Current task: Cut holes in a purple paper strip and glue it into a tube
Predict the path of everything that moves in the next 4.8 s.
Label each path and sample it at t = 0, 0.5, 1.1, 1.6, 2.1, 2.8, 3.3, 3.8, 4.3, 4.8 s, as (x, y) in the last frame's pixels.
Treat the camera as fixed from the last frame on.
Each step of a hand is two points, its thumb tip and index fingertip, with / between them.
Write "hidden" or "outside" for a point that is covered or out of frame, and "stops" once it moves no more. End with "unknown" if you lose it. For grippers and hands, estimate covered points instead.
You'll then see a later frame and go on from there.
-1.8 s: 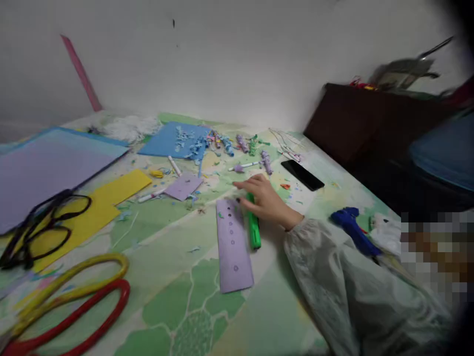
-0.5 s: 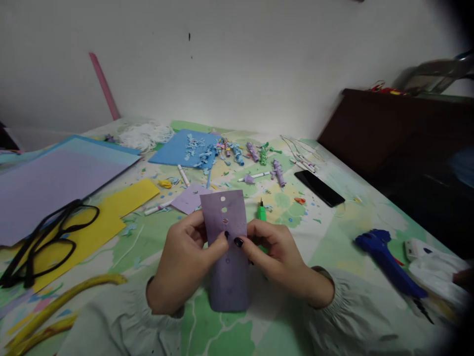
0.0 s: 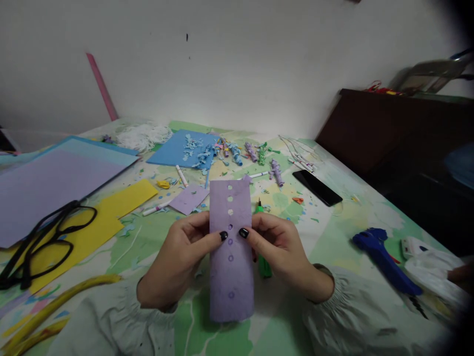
purple paper strip with holes: (231, 250) (232, 250) (235, 260) (235, 259) (233, 253) (231, 249) (230, 251) (230, 252) (230, 250) (233, 243)
left hand: (233, 232)/(234, 219) (217, 215)/(224, 221) (238, 235)/(241, 221) (235, 232)/(231, 224) (227, 216)/(233, 212) (234, 231)/(232, 214) (233, 231)/(236, 215) (237, 234)/(238, 217) (236, 234)/(237, 214) (239, 239)/(242, 227)
right hand: (242, 230)/(245, 240) (244, 229)/(246, 237) (244, 234)/(246, 242) (245, 233)/(245, 240) (244, 232)/(244, 240) (240, 236)/(241, 244) (240, 237)/(240, 245) (240, 240)/(241, 250) (243, 237)/(243, 248) (245, 231)/(243, 239)

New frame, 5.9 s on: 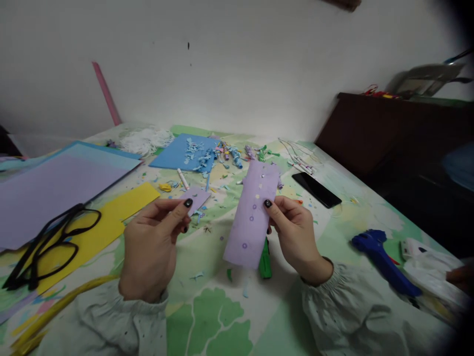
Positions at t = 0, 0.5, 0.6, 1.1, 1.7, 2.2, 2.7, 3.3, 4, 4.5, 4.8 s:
purple paper strip with holes: (252, 215) (252, 216) (251, 219) (240, 261) (236, 256) (239, 266) (239, 266) (239, 266) (240, 260) (236, 253) (237, 265)
green utility knife: (265, 251) (265, 251) (265, 251) (275, 248) (282, 224) (278, 215) (277, 214) (277, 213) (279, 211) (280, 216) (280, 220)
scissors with red and yellow handles: (43, 320) (43, 320) (43, 320) (43, 320) (43, 320) (43, 320) (122, 249) (171, 205) (165, 207) stops
left hand: (194, 201)/(183, 202) (184, 198)/(177, 179) (194, 203)/(196, 211) (257, 309)/(247, 269) (250, 310)/(256, 279) (144, 321)/(178, 285) unknown
right hand: (266, 201)/(267, 212) (267, 201)/(266, 212) (261, 204)/(260, 213) (264, 218)/(254, 220) (273, 215)/(270, 206) (261, 211)/(260, 210) (261, 211)/(259, 209) (262, 213)/(253, 205) (251, 219)/(249, 213) (242, 232)/(242, 227) (242, 230)/(238, 227)

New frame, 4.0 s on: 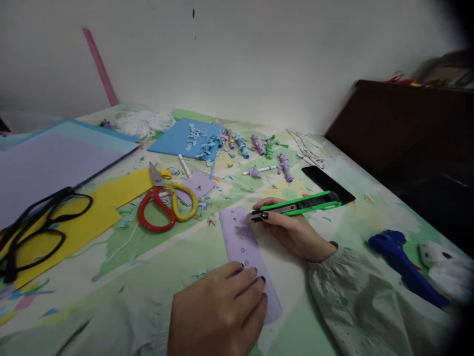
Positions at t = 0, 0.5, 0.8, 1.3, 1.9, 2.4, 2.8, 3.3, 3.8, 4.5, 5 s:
green utility knife: (296, 207) (297, 212) (298, 217) (295, 224) (291, 212) (298, 215) (301, 223) (301, 226) (307, 231) (308, 233) (309, 235)
left hand: (263, 316)/(267, 306) (254, 294)/(258, 291) (255, 313)/(259, 302) (262, 310)/(264, 294) (272, 322)/(264, 283) (261, 310)/(259, 275) (258, 312)/(254, 278) (258, 309)/(256, 275) (258, 307)/(253, 274) (214, 218)/(216, 219) (217, 209)/(215, 204)
right hand: (263, 214)/(260, 207) (251, 227)/(251, 222) (252, 225)/(247, 222) (250, 236)/(236, 227) (245, 230)/(235, 222) (246, 237)/(241, 232) (246, 243)/(237, 242) stops

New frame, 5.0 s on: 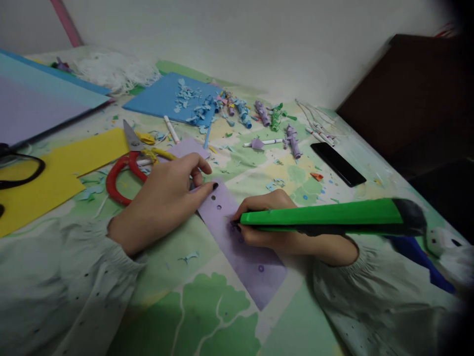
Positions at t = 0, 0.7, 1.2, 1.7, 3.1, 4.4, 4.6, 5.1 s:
purple paper strip with holes: (237, 240) (234, 230) (234, 231) (228, 226) (228, 230) (226, 240) (230, 243) (227, 244)
green utility knife: (326, 219) (320, 211) (324, 213) (335, 227) (323, 205) (321, 205) (319, 210) (316, 202)
left hand: (211, 183)/(209, 178) (219, 213)/(208, 191) (214, 218)/(208, 194) (213, 206)/(205, 205) (220, 213)/(205, 221) (224, 220)/(209, 231) (224, 226)/(208, 243) (229, 215)/(218, 229)

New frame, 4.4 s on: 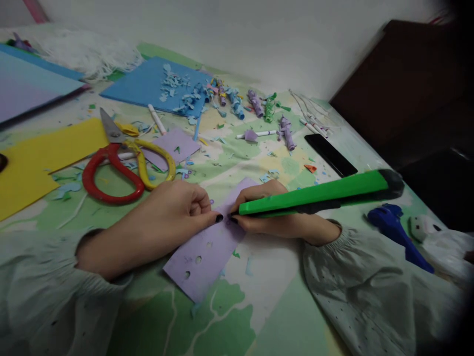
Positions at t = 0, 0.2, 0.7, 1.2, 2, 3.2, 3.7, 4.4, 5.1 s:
purple paper strip with holes: (218, 235) (222, 238) (219, 239) (220, 239) (221, 238) (221, 238) (227, 238) (229, 240) (230, 233)
green utility knife: (315, 197) (312, 202) (310, 194) (312, 199) (314, 199) (323, 205) (320, 208) (325, 206) (316, 201)
left hand: (217, 215)/(201, 227) (216, 221)/(200, 240) (221, 210)/(210, 225) (222, 210)/(210, 223) (222, 211)/(210, 223) (222, 210)/(211, 223) (216, 216)/(202, 234) (212, 268)/(242, 205) (205, 183)/(217, 174)

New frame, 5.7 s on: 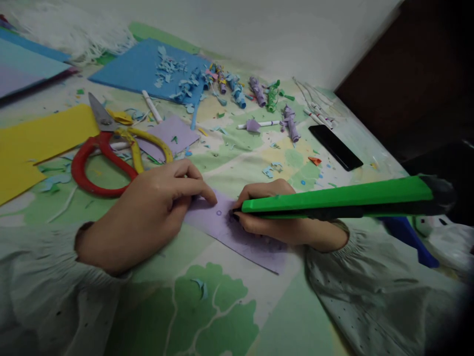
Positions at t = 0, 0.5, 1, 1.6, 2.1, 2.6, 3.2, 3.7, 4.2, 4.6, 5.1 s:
purple paper strip with holes: (232, 226) (232, 226) (225, 220) (225, 220) (225, 224) (226, 225) (229, 228) (231, 232) (231, 232) (240, 232) (240, 232)
green utility knife: (336, 201) (339, 199) (329, 192) (337, 195) (330, 193) (340, 203) (341, 202) (339, 196) (344, 195) (335, 193) (343, 196)
left hand: (194, 192)/(216, 203) (188, 198)/(217, 208) (204, 194)/(197, 183) (197, 190)/(195, 190) (208, 210)/(201, 210) (207, 207)/(218, 214) unknown
right hand: (238, 216)/(240, 218) (239, 216)/(241, 218) (239, 216)/(241, 217) (240, 217)/(242, 218) (241, 216)/(242, 218) (241, 216)/(243, 216) (241, 217)/(239, 218) (241, 213)/(245, 215) (243, 214)/(246, 215) (243, 213)/(244, 216) (243, 212)/(249, 214)

